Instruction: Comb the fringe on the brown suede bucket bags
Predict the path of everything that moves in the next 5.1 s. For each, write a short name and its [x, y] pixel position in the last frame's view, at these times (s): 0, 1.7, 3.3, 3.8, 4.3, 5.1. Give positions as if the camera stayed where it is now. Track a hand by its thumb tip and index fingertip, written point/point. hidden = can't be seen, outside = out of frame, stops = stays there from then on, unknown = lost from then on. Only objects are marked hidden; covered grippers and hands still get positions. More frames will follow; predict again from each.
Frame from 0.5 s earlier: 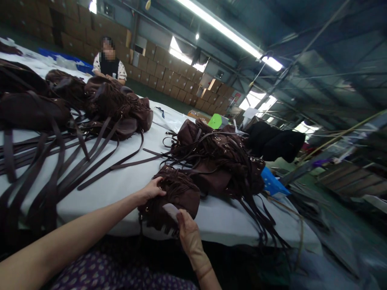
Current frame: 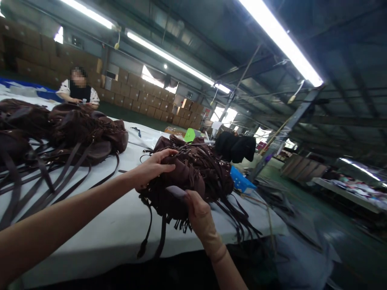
pale plastic comb: [178, 194] [154, 226] hidden [163, 200] [151, 242] [148, 235]
brown suede fringed bucket bag: [171, 187] [138, 214] [145, 191] [161, 215] [154, 221] [148, 226]
left hand: [177, 168]/[179, 153] [149, 279]/[160, 263] [147, 165]/[143, 166] [168, 181]/[168, 175] [165, 186]/[163, 180] [150, 199]/[154, 200]
right hand: [186, 197]/[181, 195] [158, 227]/[157, 231] unknown

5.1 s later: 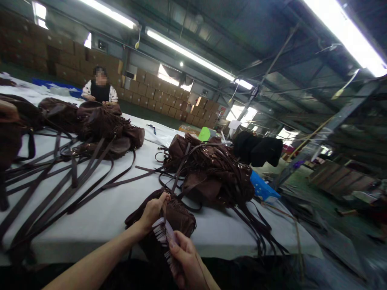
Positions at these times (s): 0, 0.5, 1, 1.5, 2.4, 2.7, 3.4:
pale plastic comb: [165, 238] [174, 234] [153, 253] [184, 255] [176, 223] [174, 242] [196, 228]
brown suede fringed bucket bag: [163, 227] [161, 230] [162, 226] [157, 229] [164, 223] [170, 216] [166, 206]
left hand: [166, 199]/[169, 200] [166, 225]/[170, 221] [155, 198]/[153, 206] [154, 194]/[153, 203] [166, 197]/[169, 208] [168, 187]/[168, 192] [180, 187]/[180, 184]
right hand: [169, 238]/[164, 242] [178, 238]/[173, 242] [161, 252]/[159, 255] [185, 248]/[181, 249] [184, 226]/[181, 226] [190, 244]/[182, 245] [211, 235]/[204, 234]

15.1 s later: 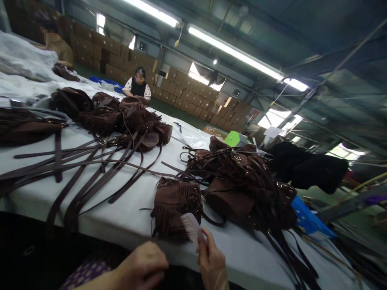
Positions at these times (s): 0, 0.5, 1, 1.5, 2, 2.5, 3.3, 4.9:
pale plastic comb: [193, 229] [169, 218] [206, 245] [193, 241] [200, 233] [203, 225] [199, 210] [198, 184]
brown suede fringed bucket bag: [177, 209] [179, 199] [179, 179] [171, 208] [165, 223] [168, 226] [159, 224] [159, 203]
left hand: [166, 267]/[171, 264] [171, 182]/[171, 184] [174, 167]/[172, 170] [167, 174]/[167, 174] [182, 235]/[188, 231] [186, 219]/[187, 217] [185, 214]/[180, 218] [164, 208]/[168, 198]
right hand: [201, 236]/[199, 227] [178, 216]/[171, 209] [200, 255]/[205, 242] [181, 260]/[183, 240] [193, 235]/[197, 222] [192, 230]/[198, 222] [193, 213]/[199, 210] [191, 182]/[196, 187]

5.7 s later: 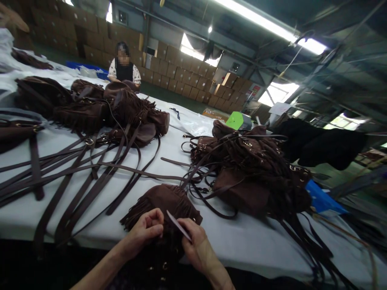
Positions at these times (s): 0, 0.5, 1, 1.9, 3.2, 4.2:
pale plastic comb: [179, 226] [221, 206] [239, 256] outside [189, 273] outside
brown suede fringed bucket bag: [162, 226] [167, 226] [183, 239] [183, 239] [180, 244] [194, 242]
left hand: [162, 227]/[158, 227] [160, 267]/[162, 270] [168, 267]/[183, 255] [196, 237]/[204, 222] [202, 246]/[194, 245] [192, 253]/[190, 258]
right hand: [183, 238]/[174, 225] [208, 207]/[210, 213] [239, 254]/[233, 262] outside [197, 275]/[189, 276] outside

